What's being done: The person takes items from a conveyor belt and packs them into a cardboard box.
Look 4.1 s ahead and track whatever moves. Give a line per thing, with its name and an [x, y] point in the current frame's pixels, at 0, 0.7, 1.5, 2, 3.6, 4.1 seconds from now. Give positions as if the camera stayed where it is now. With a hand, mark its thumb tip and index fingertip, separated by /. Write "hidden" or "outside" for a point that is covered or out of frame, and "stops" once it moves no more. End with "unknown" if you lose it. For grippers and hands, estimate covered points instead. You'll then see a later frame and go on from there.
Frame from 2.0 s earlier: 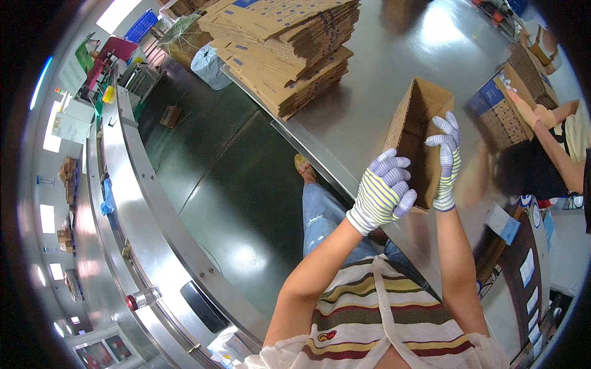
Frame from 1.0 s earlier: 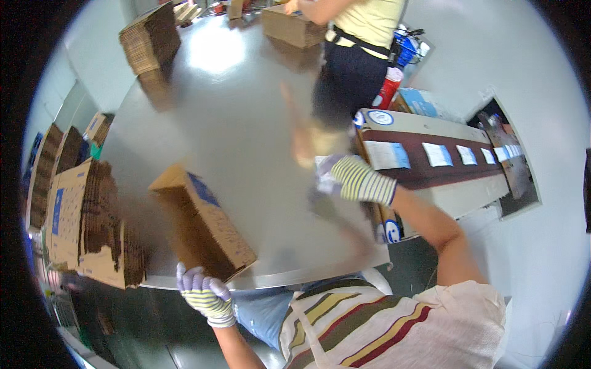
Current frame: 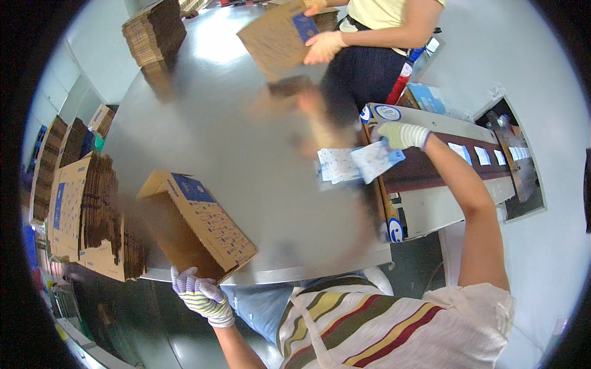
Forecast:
brown cardboard box with blue label: [196, 228] [192, 229] [200, 217] [219, 215] [199, 208] [191, 211]
bunch of white and blue packets: [340, 165] [329, 227] [217, 236] [240, 251] hidden hidden
bunch of white and blue packets: hidden hidden [330, 181] [330, 181] [349, 168] [213, 178]
left hand: [201, 281]/[207, 284] [210, 278]/[210, 283] [245, 275]/[236, 274] [223, 219]/[221, 217] [241, 238]/[230, 234] [241, 238]/[230, 236]
right hand: [388, 150]/[376, 141] [333, 225]/[324, 217] [228, 238]/[215, 220] [256, 278]/[225, 218] [356, 172]/[341, 153] [220, 196]/[203, 168]

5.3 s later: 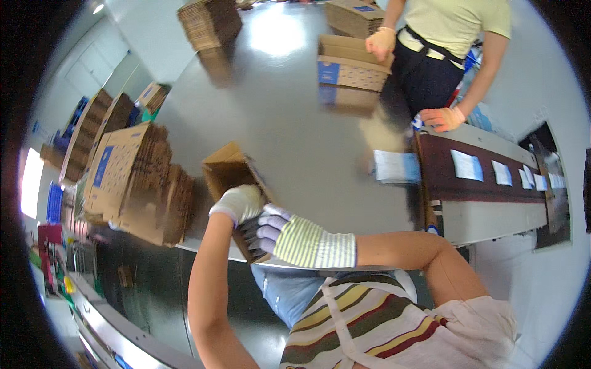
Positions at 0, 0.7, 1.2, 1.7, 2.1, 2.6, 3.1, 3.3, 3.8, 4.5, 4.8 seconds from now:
brown cardboard box with blue label: [240, 198] [276, 197] [271, 202] [258, 200] [221, 213] [228, 222] [220, 211] [154, 230] outside stops
brown cardboard box with blue label: [115, 168] [115, 168] [115, 168] [115, 168] [115, 168] [115, 168] [115, 168] [115, 168] [115, 168] [110, 176] [92, 212]
bunch of white and blue packets: [249, 224] [265, 231] [261, 229] [262, 230] [271, 227] [278, 221] hidden hidden hidden hidden hidden
bunch of white and blue packets: [396, 167] [396, 167] [393, 166] [351, 227] [278, 149] [219, 165] [247, 178] [263, 184] hidden hidden hidden
left hand: [263, 203]/[258, 201] [258, 217]/[250, 200] [259, 213]/[250, 198] [260, 216]/[251, 201] [268, 209]/[258, 196] [278, 204]/[265, 194] [277, 208]/[272, 202] [278, 215]/[277, 206] [197, 216]/[189, 197] [145, 160]/[144, 148] [123, 246]/[102, 231]
right hand: [271, 248]/[268, 242] [428, 155]/[429, 149] [405, 160]/[395, 145] [355, 225]/[344, 224] [272, 181]/[260, 146] [240, 187]/[223, 151] [284, 269]/[269, 250] [266, 258]/[246, 248] [266, 164]/[266, 141] [277, 177]/[278, 158] [282, 165]/[282, 153]

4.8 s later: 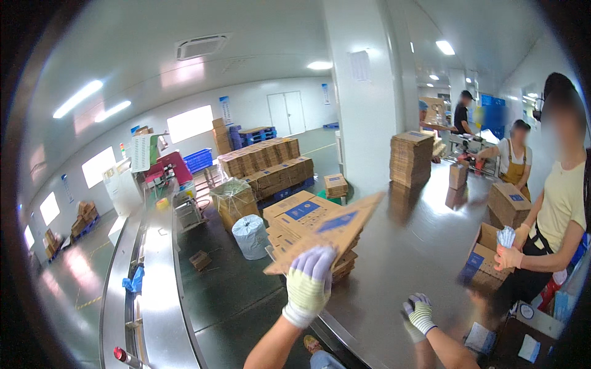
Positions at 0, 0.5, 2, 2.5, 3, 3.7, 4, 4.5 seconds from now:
brown cardboard box with blue label: [328, 235] [389, 320] [382, 309] [381, 308] [369, 304] [383, 323] [384, 323] [387, 305]
left hand: [326, 266]/[332, 250] [345, 318]/[342, 310] [359, 297]/[346, 282] [384, 302]/[373, 305] [383, 319]/[372, 304] [369, 349]/[374, 346] [331, 334]/[335, 307] [374, 347]/[370, 339]
right hand: [409, 302]/[414, 295] [455, 280]/[446, 279] [409, 302]/[415, 313] [401, 301]/[402, 296] [418, 307]/[425, 290] [372, 336]/[387, 319] [378, 343]/[389, 330] [396, 298]/[394, 301]

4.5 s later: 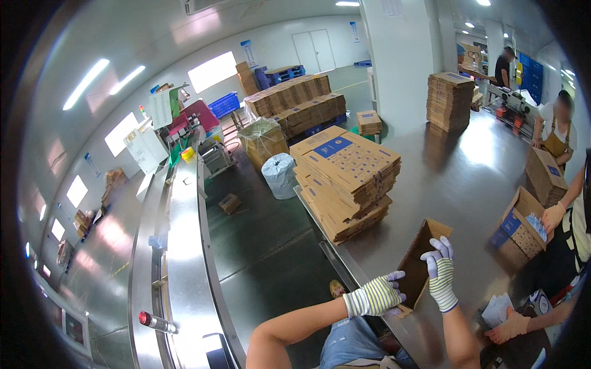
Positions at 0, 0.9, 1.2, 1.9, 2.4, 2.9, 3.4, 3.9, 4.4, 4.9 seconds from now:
brown cardboard box with blue label: [420, 266] [420, 263] [421, 263] [421, 266] [429, 260] [431, 257] [430, 256] [427, 251] [435, 248] [414, 256]
bunch of white and blue packets: hidden [501, 318] [501, 318] [501, 318] [501, 318] [501, 318] [501, 318] [482, 283] [430, 263] [401, 291]
left hand: [399, 310]/[397, 300] [411, 308]/[400, 301] [408, 309]/[400, 301] [400, 302]/[392, 299] [408, 290]/[399, 289] [408, 288]/[403, 287] [409, 287]/[403, 286] [418, 291]/[408, 289] [427, 289]/[426, 282] [423, 262]/[420, 260]
right hand: [430, 258]/[426, 260] [432, 258]/[426, 260] [432, 259]/[426, 260] [424, 261]/[425, 256] [441, 313]/[451, 297] [527, 321]/[530, 314] [496, 327]/[502, 313] [461, 304]/[473, 278] [420, 278]/[426, 259] [409, 309]/[427, 275]

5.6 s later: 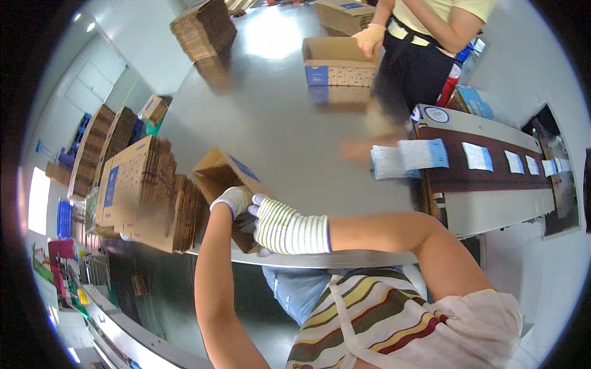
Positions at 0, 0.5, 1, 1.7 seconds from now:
brown cardboard box with blue label: [231, 194] [236, 212] [250, 201] [252, 198]
bunch of white and blue packets: [246, 224] [261, 243] [281, 234] [288, 225]
bunch of white and blue packets: [393, 162] [393, 162] [375, 188] [231, 193]
left hand: [251, 203]/[251, 203] [261, 228]/[255, 226] [279, 223]/[269, 220] [287, 216]/[278, 213]
right hand: [265, 238]/[268, 229] [287, 225]/[282, 202] [386, 195]/[386, 175] [255, 203]/[244, 167]

